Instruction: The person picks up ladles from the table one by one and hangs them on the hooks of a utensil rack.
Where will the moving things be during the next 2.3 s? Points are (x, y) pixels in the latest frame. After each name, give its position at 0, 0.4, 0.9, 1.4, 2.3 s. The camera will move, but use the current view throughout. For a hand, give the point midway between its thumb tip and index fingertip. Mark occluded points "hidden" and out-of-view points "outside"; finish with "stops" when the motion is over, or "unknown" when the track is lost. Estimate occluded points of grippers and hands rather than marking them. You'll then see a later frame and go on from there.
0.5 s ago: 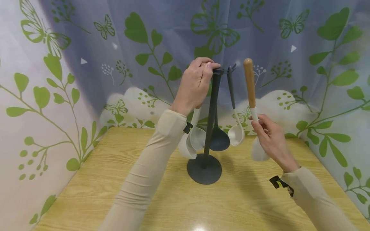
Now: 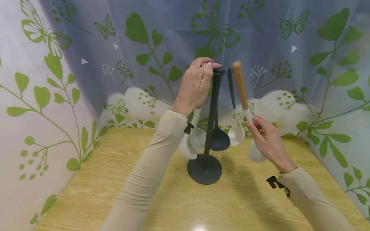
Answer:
white ladle with wooden handle: (246, 111) (240, 113) (235, 113) stops
left hand: (214, 67) (214, 68) (214, 68) (213, 65) (201, 73)
right hand: (242, 121) (236, 123) (229, 123) (230, 124) (252, 124)

